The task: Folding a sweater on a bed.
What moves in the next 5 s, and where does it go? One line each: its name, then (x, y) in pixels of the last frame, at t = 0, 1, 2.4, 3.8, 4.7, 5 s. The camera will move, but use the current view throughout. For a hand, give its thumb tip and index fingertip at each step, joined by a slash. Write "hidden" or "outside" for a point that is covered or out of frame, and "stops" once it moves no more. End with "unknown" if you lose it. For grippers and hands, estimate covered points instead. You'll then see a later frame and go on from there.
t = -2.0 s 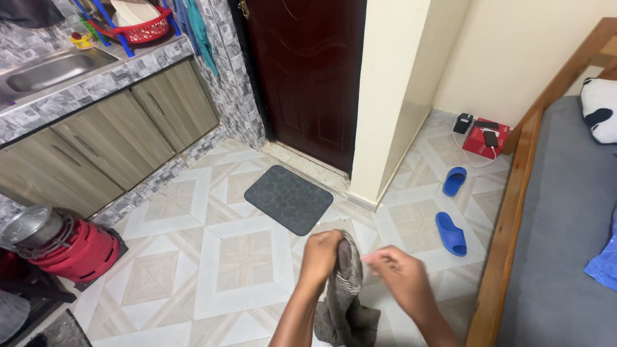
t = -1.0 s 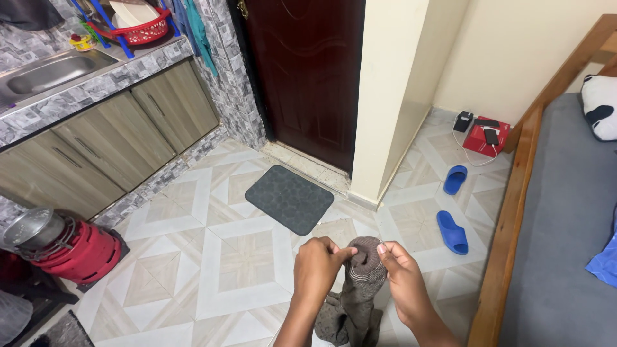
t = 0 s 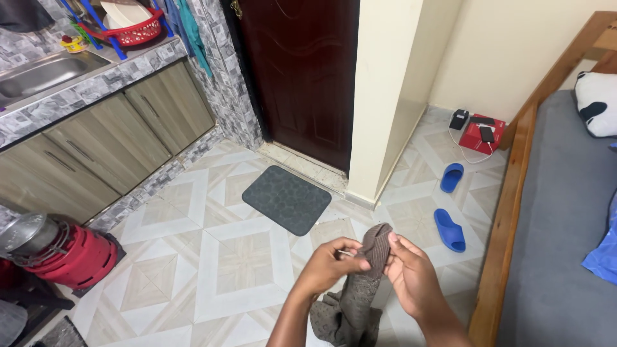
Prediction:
brown diamond-patterned sweater: (357, 297) (367, 258) (357, 280) (348, 269) (390, 283) (384, 272)
left hand: (356, 253)/(360, 250) (355, 235)/(363, 231) (329, 214)/(336, 224) (391, 265)/(379, 239) (383, 289)/(378, 281) (347, 248)/(343, 240)
right hand: (392, 235)/(376, 237) (377, 281)/(382, 252) (391, 261)/(377, 261) (388, 263)/(385, 258) (441, 237)/(436, 222) (439, 253)/(431, 255)

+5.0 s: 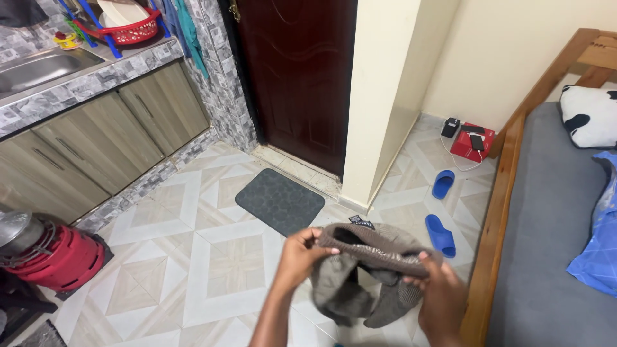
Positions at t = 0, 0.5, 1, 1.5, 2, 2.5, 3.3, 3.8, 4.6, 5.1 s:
brown diamond-patterned sweater: (371, 275) (311, 271) (328, 284) (366, 284) (373, 284) (364, 267) (367, 275) (406, 274) (416, 255) (419, 272)
left hand: (335, 251)/(331, 243) (321, 226)/(324, 216) (270, 237)/(276, 228) (290, 245)/(295, 236) (315, 225)/(314, 224) (372, 220)/(368, 212) (368, 227)/(373, 208) (380, 242)/(385, 236) (400, 228)/(397, 214) (381, 233)/(379, 235)
right hand: (424, 256)/(416, 258) (340, 312)/(341, 293) (405, 272)/(404, 266) (436, 277)/(427, 265) (436, 241)/(425, 239) (379, 228)/(382, 221) (377, 240)/(376, 213) (407, 239)/(404, 214) (411, 208)/(422, 196) (424, 208)/(435, 188)

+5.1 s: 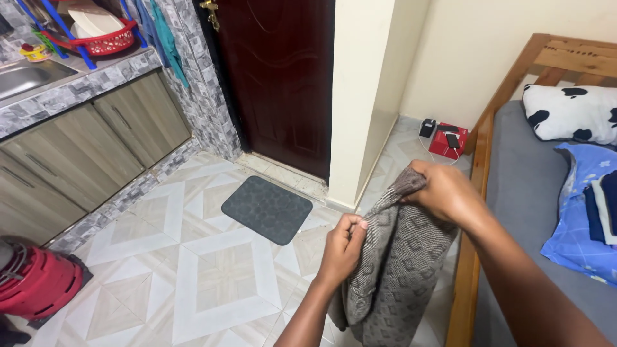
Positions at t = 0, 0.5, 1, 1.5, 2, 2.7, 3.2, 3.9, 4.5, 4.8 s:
brown diamond-patterned sweater: (400, 260) (396, 249) (393, 267) (393, 272) (404, 262) (406, 274) (408, 259) (373, 246) (454, 269) (518, 313)
left hand: (363, 227)/(361, 230) (369, 231)/(371, 231) (378, 238)/(379, 227) (374, 252)/(370, 242) (384, 251)/(390, 244) (370, 270)/(369, 270) (379, 274)/(378, 263) (328, 190)/(346, 188) (395, 197)/(407, 196) (449, 213)/(462, 211)
right hand: (401, 200)/(410, 180) (407, 210)/(410, 196) (406, 229)/(405, 198) (424, 232)/(412, 225) (428, 229)/(398, 226) (441, 223)/(409, 219) (439, 221)/(409, 213) (445, 237)/(415, 214) (536, 284)/(541, 280) outside/(603, 342)

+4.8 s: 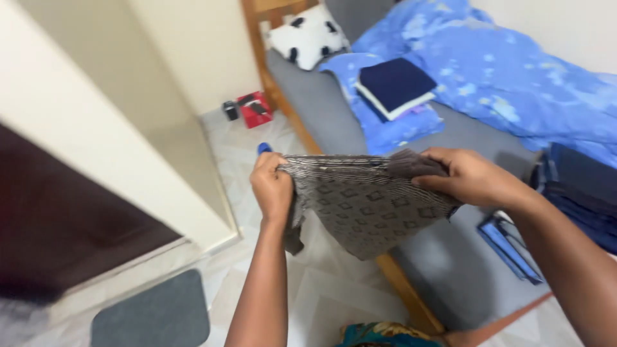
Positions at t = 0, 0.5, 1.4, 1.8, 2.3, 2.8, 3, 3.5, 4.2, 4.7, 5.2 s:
brown diamond-patterned sweater: (368, 202) (414, 232) (426, 235) (439, 226) (445, 230) (439, 227) (449, 220) (447, 220) (437, 228) (425, 235) (441, 218)
left hand: (275, 173)/(282, 163) (369, 144)/(377, 140) (460, 147)/(460, 146) (489, 181)/(492, 164) (507, 165)/(492, 155) (517, 175)/(524, 168) (493, 205)/(498, 193) (432, 205)/(433, 199) unknown
right hand: (414, 182)/(413, 173) (484, 194)/(496, 190) (520, 193)/(524, 189) (518, 197)/(541, 211) (551, 207)/(553, 223) (559, 204)/(560, 218) (549, 200)/(563, 210) (480, 239)/(498, 243) (404, 273)/(409, 282) (386, 331)/(392, 341) (395, 303)/(416, 308)

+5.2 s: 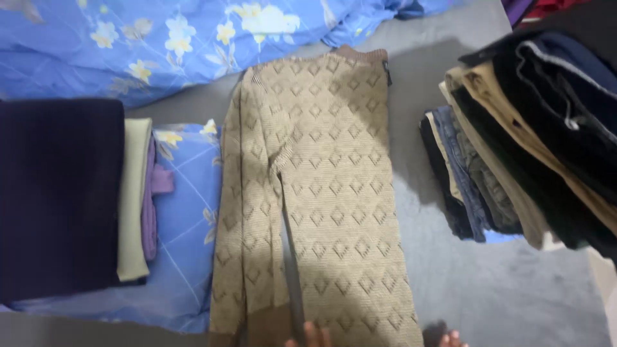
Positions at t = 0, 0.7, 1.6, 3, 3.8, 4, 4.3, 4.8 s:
brown diamond-patterned sweater: (318, 202) (318, 202) (317, 166) (330, 174) (332, 173) (324, 170) (333, 171) (335, 180)
left hand: (359, 331)/(335, 304) (340, 194)/(322, 171) (334, 148)/(305, 141) (267, 145)/(280, 144) (292, 149)/(295, 151) (295, 143)/(294, 148) (303, 145)/(301, 149) (317, 162)/(316, 178)
right hand: (411, 340)/(429, 321) (382, 193)/(404, 170) (341, 103)/(357, 84) (369, 136)/(371, 145) (301, 66)/(307, 68) (314, 67)/(321, 67) (330, 218)/(336, 202) (381, 153)/(393, 145)

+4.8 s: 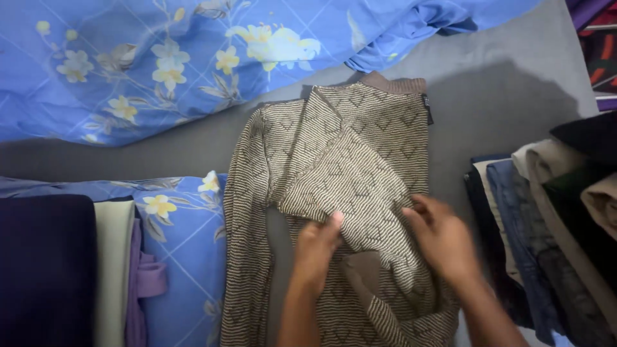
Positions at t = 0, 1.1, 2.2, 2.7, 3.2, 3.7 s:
brown diamond-patterned sweater: (342, 212) (343, 223) (340, 240) (332, 250) (341, 267) (353, 288)
left hand: (326, 214)/(323, 228) (313, 220)/(317, 227) (342, 240)/(345, 235) (381, 243)/(374, 235) (332, 273)/(338, 272) outside/(385, 344)
right hand: (407, 212)/(420, 198) (424, 228)/(405, 229) (432, 305)/(414, 294) (401, 308)/(390, 291) (444, 337)/(424, 325) outside

